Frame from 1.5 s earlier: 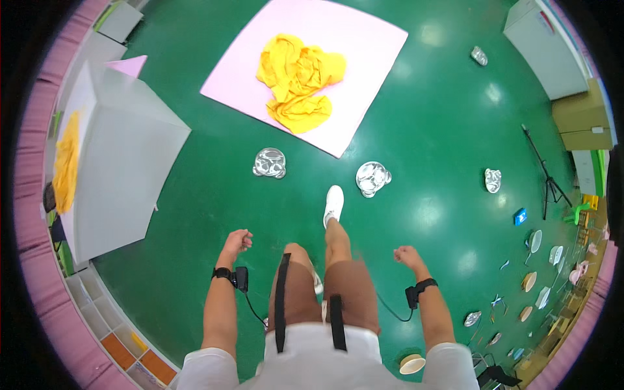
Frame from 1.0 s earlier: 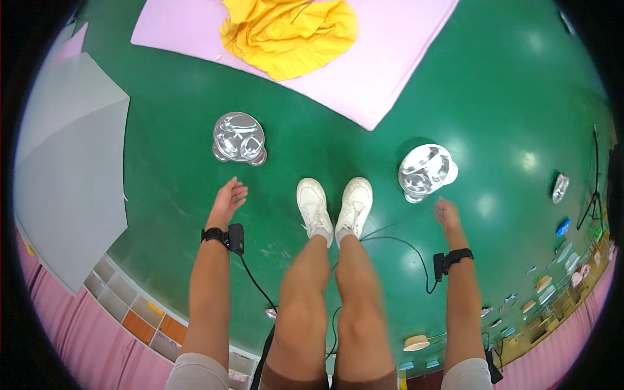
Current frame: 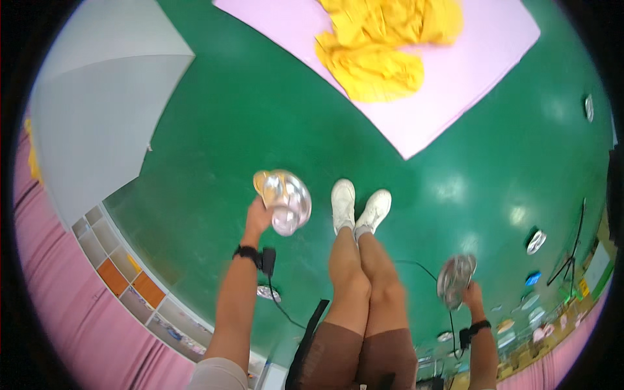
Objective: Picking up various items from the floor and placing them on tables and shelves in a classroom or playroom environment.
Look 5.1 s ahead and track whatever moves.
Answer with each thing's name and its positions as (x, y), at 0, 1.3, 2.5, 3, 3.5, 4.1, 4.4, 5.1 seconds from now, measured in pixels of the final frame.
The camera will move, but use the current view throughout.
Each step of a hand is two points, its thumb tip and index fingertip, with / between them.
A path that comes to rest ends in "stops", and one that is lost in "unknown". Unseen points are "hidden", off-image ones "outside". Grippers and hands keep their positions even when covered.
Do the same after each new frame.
bear-shaped steel divided plate: (286, 200) outside (108, 364) (117, 348) (144, 355) (163, 360) (175, 365) (198, 371)
bear-shaped steel divided plate: (455, 280) (114, 358) (114, 328) (120, 338) (145, 345) (165, 355) (176, 360) (199, 367)
left hand: (275, 203)/(267, 196) (187, 370)/(184, 366) (121, 332)/(120, 331) (127, 328)/(128, 328) (151, 341)/(150, 340) (170, 351)/(170, 351) (181, 357)/(184, 358) (206, 364)/(208, 362)
right hand: (462, 286)/(466, 283) (110, 283)/(116, 279) (115, 305)/(119, 300) (126, 320)/(130, 314) (151, 332)/(154, 328) (169, 346)/(172, 344) (179, 354)/(182, 350) (196, 362)/(199, 361)

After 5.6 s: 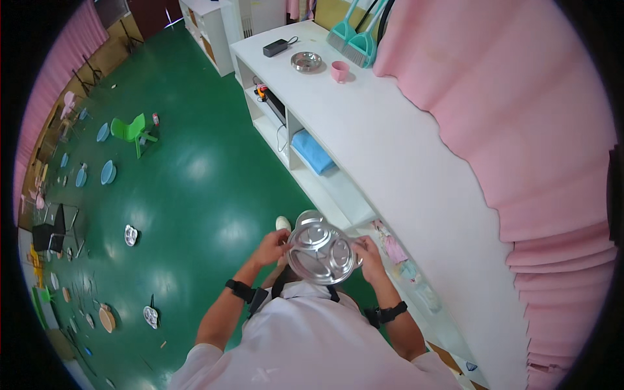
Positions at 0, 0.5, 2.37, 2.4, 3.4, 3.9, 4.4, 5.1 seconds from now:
bear-shaped steel divided plate: (320, 251) (330, 145) (338, 104) (338, 104) (338, 104) hidden hidden hidden
bear-shaped steel divided plate: (320, 253) (329, 152) (336, 112) (336, 112) hidden hidden hidden hidden
left hand: (293, 245)/(292, 242) (307, 134)/(308, 133) (306, 114)/(302, 117) (303, 118)/(299, 120) (349, 268)/(346, 264) (351, 365)/(350, 360) outside outside
right hand: (355, 243)/(355, 242) (361, 157)/(362, 152) (321, 143)/(344, 144) (320, 143)/(343, 143) (297, 328)/(296, 329) (268, 366)/(267, 364) outside/(227, 388) outside

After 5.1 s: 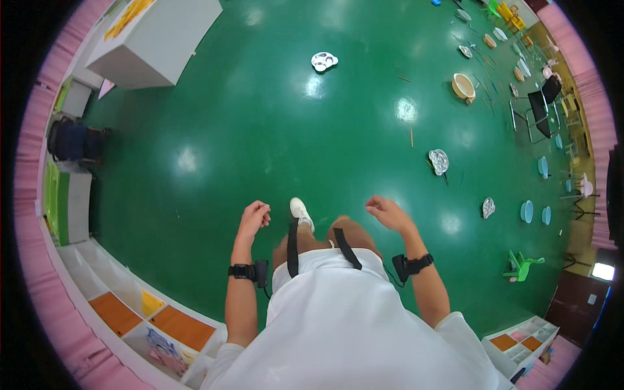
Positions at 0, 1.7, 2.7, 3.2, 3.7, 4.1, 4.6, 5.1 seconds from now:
bear-shaped steel divided plate: (324, 61) (324, 61) (375, 29) (426, 64) (400, 147) (342, 100) (359, 94) (405, 158)
bear-shaped steel divided plate: (439, 162) (439, 162) (439, 162) (439, 162) (439, 162) (439, 162) (431, 152) (470, 126)
left hand: (266, 201)/(267, 207) (315, 61)/(309, 68) (365, 22)/(366, 26) (431, 48)/(434, 58) (447, 109)/(444, 110) (432, 139)/(428, 138) (429, 140)/(427, 142) (470, 116)/(469, 117)
right hand: (369, 204)/(370, 200) (401, 103)/(402, 106) (394, 71)/(395, 80) (430, 78)/(427, 84) (388, 134)/(384, 142) (333, 95)/(320, 95) (350, 100)/(338, 102) (383, 110)/(371, 115)

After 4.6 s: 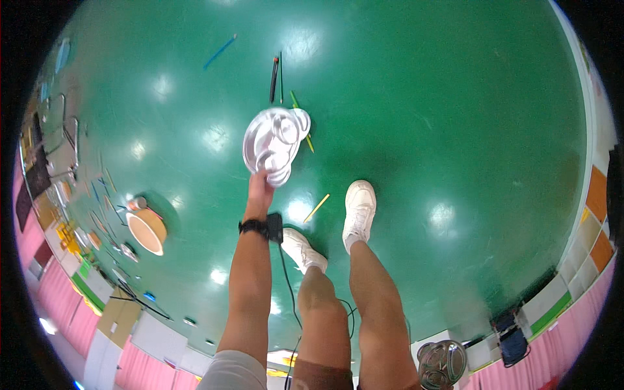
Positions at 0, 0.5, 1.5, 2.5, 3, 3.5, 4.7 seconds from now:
bear-shaped steel divided plate: (442, 364) (536, 350) hidden hidden hidden hidden hidden
bear-shaped steel divided plate: (272, 142) (176, 287) hidden hidden hidden hidden hidden
left hand: (261, 168)/(262, 162) (162, 301)/(164, 289) unknown
right hand: (444, 348)/(450, 343) (454, 365)/(460, 349) unknown

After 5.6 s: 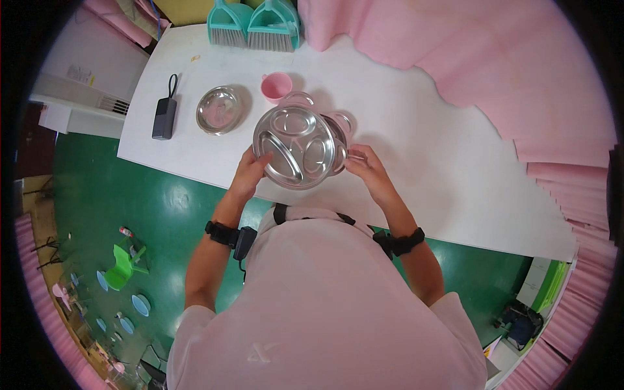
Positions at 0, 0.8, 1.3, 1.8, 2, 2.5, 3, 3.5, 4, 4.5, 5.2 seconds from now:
bear-shaped steel divided plate: (294, 147) (306, 144) (307, 144) (309, 146) (309, 144) (309, 144) (309, 144) hidden hidden hidden hidden
bear-shaped steel divided plate: (294, 145) (306, 142) (307, 142) (309, 144) (308, 143) (308, 143) (308, 143) hidden hidden hidden hidden
left hand: (271, 150)/(274, 140) (289, 163)/(284, 178) (292, 163)/(280, 177) (293, 168)/(281, 182) (283, 179)/(274, 190) (282, 200)/(269, 203) (328, 229)/(309, 226) (397, 281)/(385, 273) (436, 304)/(432, 295) (443, 348)/(444, 341) (434, 381)/(435, 378)
right hand: (349, 158)/(349, 148) (348, 135)/(341, 132) (349, 132)/(348, 137) (352, 127)/(361, 134) (365, 138)/(370, 144) (383, 192)/(380, 190) (380, 293)/(382, 289) (363, 342)/(363, 338) (378, 352)/(375, 343) (376, 366)/(376, 359) (379, 388)/(380, 384)

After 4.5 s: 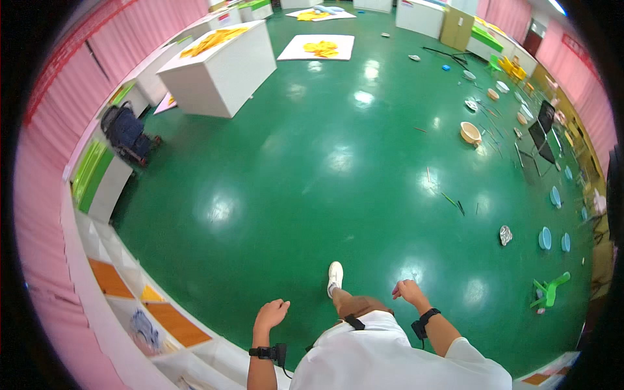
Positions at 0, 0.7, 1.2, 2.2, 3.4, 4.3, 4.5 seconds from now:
left hand: (287, 301)/(283, 308) (268, 160)/(267, 168) (306, 90)/(303, 94) (347, 39)/(346, 40) (370, 19)/(369, 20) (380, 14)/(380, 14) (382, 14)/(381, 15)
right hand: (399, 282)/(394, 291) (371, 182)/(369, 190) (372, 123)/(368, 129) (390, 60)/(389, 62) (404, 36)/(403, 37) (408, 31)/(408, 32) (406, 30)/(406, 31)

